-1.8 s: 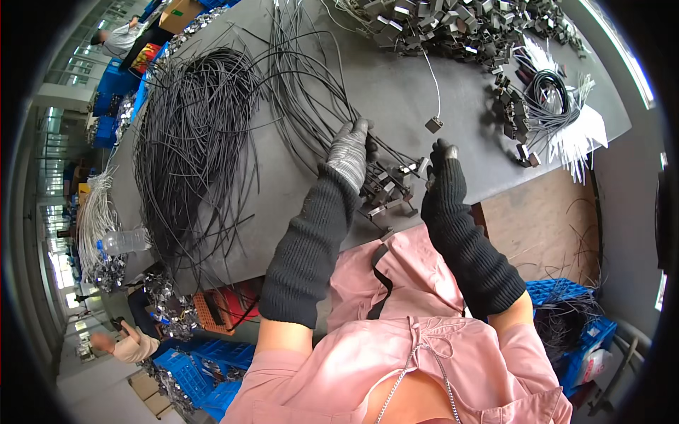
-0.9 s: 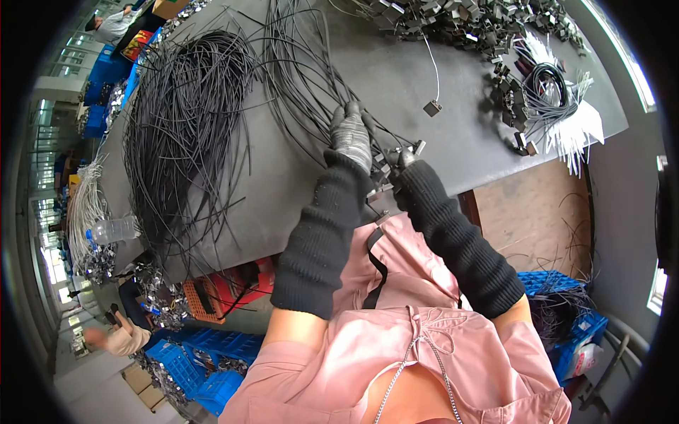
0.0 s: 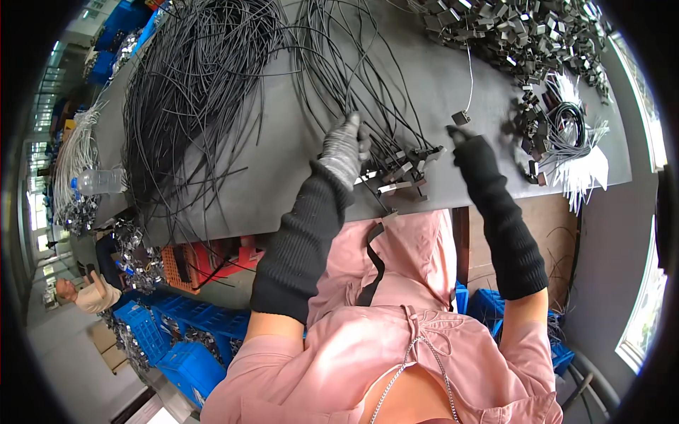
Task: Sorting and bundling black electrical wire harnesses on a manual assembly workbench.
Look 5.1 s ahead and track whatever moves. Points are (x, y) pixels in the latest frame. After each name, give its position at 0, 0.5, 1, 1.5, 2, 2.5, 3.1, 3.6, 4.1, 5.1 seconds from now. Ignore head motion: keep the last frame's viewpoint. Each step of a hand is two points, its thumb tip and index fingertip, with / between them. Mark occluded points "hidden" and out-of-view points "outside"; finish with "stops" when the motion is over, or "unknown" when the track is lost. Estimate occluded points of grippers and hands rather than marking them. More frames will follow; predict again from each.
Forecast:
white wire with metal clip: (470, 76) (473, 71) (494, 152) (486, 72) (451, 227) (448, 241) (458, 227) (462, 180) (456, 157) (429, 143)
thin black wire sleeve: hidden hidden hidden hidden hidden (330, 28) (388, 47) (434, 60) (431, 42) (404, 57)
left hand: (356, 115)/(365, 117) (350, 117)/(359, 112) (351, 122)/(359, 116) (354, 145)/(362, 137) (382, 121)/(393, 119) (335, 62)/(346, 59) (409, 110)/(418, 112) (456, 152)/(457, 159) (435, 101)/(438, 107) (403, 94)/(406, 99)
right hand: (458, 139)/(451, 137) (468, 113)/(464, 109) (472, 311)/(474, 311) (484, 131)/(484, 116) (476, 335)/(472, 334) (475, 326)/(471, 325) (476, 323)/(473, 323) (471, 212)/(464, 201) (464, 286)/(460, 283) (491, 245)/(481, 246)

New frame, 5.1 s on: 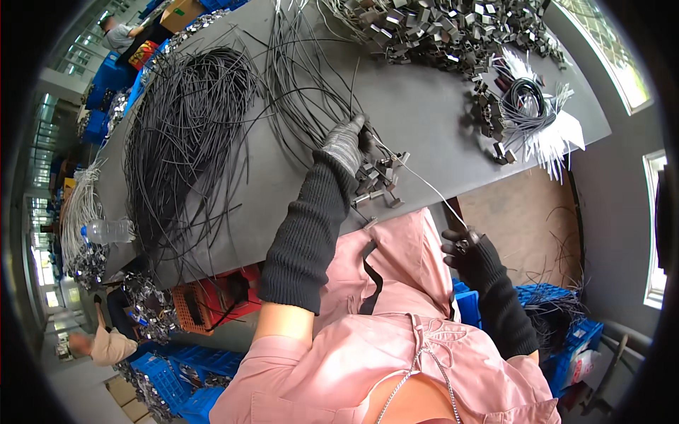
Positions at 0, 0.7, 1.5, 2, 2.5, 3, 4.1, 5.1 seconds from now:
white wire with metal clip: (384, 148) (378, 116) hidden hidden hidden hidden hidden hidden
white wire with metal clip: hidden hidden hidden (433, 53) (474, 120) (459, 88) (419, 203) (421, 204)
thin black wire sleeve: (353, 83) (377, 84) hidden hidden hidden hidden hidden hidden
thin black wire sleeve: hidden hidden hidden hidden hidden hidden (297, 70) (348, 90)
left hand: (359, 114)/(363, 118) (389, 147)/(393, 155) (306, 150)/(319, 153) (304, 165)/(311, 159) (316, 168)/(321, 160) (325, 186)/(331, 177) (314, 102)/(322, 97) (374, 147)/(380, 149)
right hand: (470, 228)/(462, 232) (412, 156)/(420, 145) (435, 115)/(437, 110) (424, 64)/(429, 62) (470, 260)/(468, 257) (480, 178)/(473, 172) (478, 317)/(474, 320) (471, 310)/(470, 307)

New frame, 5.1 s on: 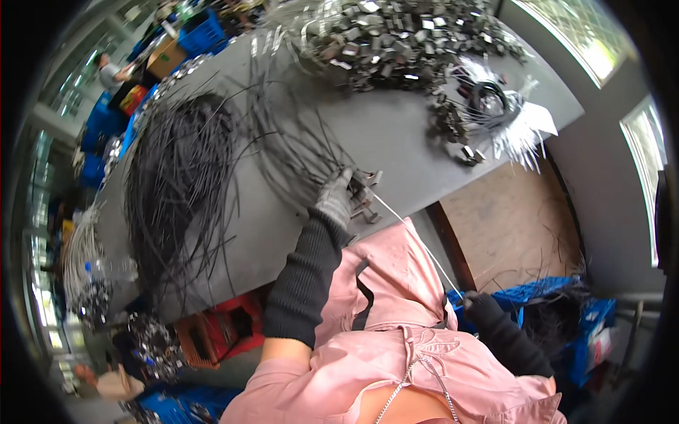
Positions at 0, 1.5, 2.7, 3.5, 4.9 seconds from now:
white wire with metal clip: (398, 215) (377, 174) (340, 171) hidden hidden
thin black wire sleeve: (318, 122) (338, 100) (322, 121) hidden hidden
left hand: (347, 169)/(353, 171) (361, 147)/(364, 147) (337, 164)/(341, 168) (285, 178)/(295, 174) (323, 198)/(326, 188)
right hand: (466, 310)/(464, 307) (410, 222)/(416, 223) (400, 187)/(413, 159) (402, 121)/(409, 111) (427, 184)/(424, 179)

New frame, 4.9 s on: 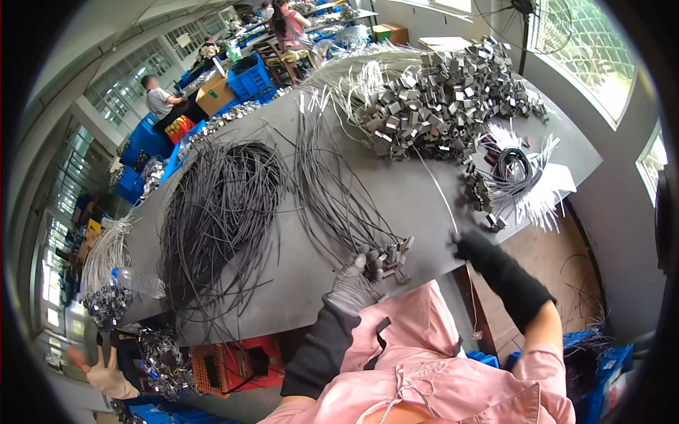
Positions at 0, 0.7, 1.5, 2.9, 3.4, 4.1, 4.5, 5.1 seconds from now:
white wire with metal clip: (446, 204) (452, 289) (426, 289) (450, 267) (452, 229) (398, 197) (381, 210) (363, 208)
thin black wire sleeve: hidden hidden (332, 166) (383, 182) (393, 170) (345, 158) (335, 168) (337, 179)
left hand: (360, 258)/(364, 249) (380, 232)/(387, 228) (340, 205)/(346, 202) (437, 250)/(438, 254) (429, 215)/(436, 214) (376, 180)/(383, 179) (371, 197)/(375, 198) (369, 208)/(374, 209)
right hand: (453, 249)/(451, 245) (501, 368)/(497, 366) (498, 385)/(493, 385) (493, 350)/(488, 351) (480, 289)/(477, 296) (466, 285)/(457, 284) (442, 287)/(439, 287) (424, 270)/(422, 262)

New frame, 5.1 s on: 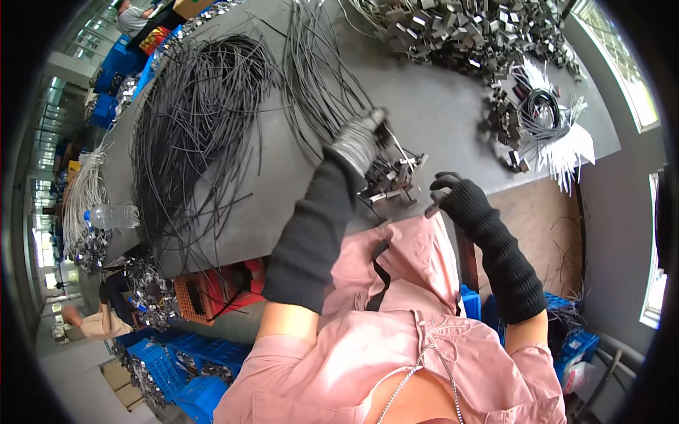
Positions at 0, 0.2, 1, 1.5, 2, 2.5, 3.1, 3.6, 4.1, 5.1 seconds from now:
bundle of black wire harnesses with metal clips: (329, 93) (329, 93) (329, 93) (329, 93) (296, 89) (309, 103) (302, 104) (369, 143) (515, 257) outside
curved thin black wire sleeve: hidden hidden hidden hidden (267, 105) (267, 105) (288, 136) (345, 111) (347, 148) (347, 148)
left hand: (381, 113)/(386, 115) (373, 109)/(380, 110) (420, 155)/(420, 162) (346, 154)/(344, 152) (352, 155)/(354, 158) (374, 165)/(389, 155) (418, 177)/(422, 165) (340, 156)/(322, 142) (508, 116)/(534, 116) unknown
right hand: (439, 199)/(436, 189) (463, 200)/(449, 194) (465, 144)/(439, 131) (416, 126)/(422, 114) (350, 124)/(359, 136) (378, 158)/(379, 154) (405, 159)/(408, 167) (468, 184)/(478, 192) (520, 304)/(523, 304) (375, 141)/(401, 41)

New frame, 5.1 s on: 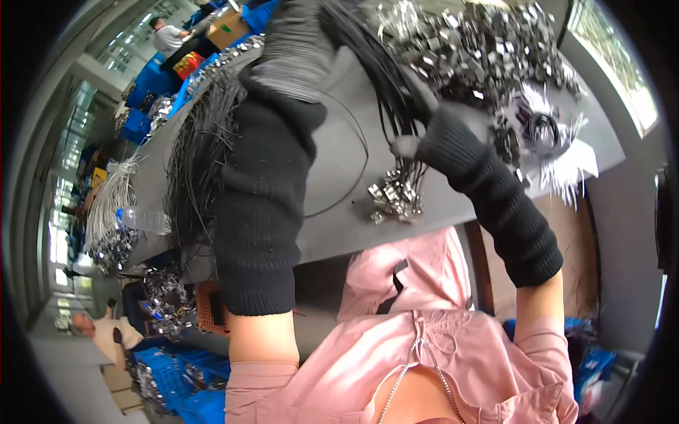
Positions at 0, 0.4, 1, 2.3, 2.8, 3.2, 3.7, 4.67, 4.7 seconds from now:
bundle of black wire harnesses with metal clips: (366, 48) (370, 49) (354, 49) (354, 66) (349, 67) (351, 63) (362, 51) (443, 130) (449, 134)
left hand: outside outside outside (341, 17)/(340, 4) (340, 17)/(339, 5) (343, 0)/outside (372, 4)/outside (453, 196)/(448, 174) (456, 200)/(452, 174)
right hand: (392, 151)/(409, 80) (383, 114)/(394, 86) (380, 126)/(399, 70) (432, 211)/(441, 186) (434, 210)/(434, 185) (437, 207)/(434, 193) (385, 117)/(378, 57) (490, 118)/(489, 58) (492, 111)/(490, 51)

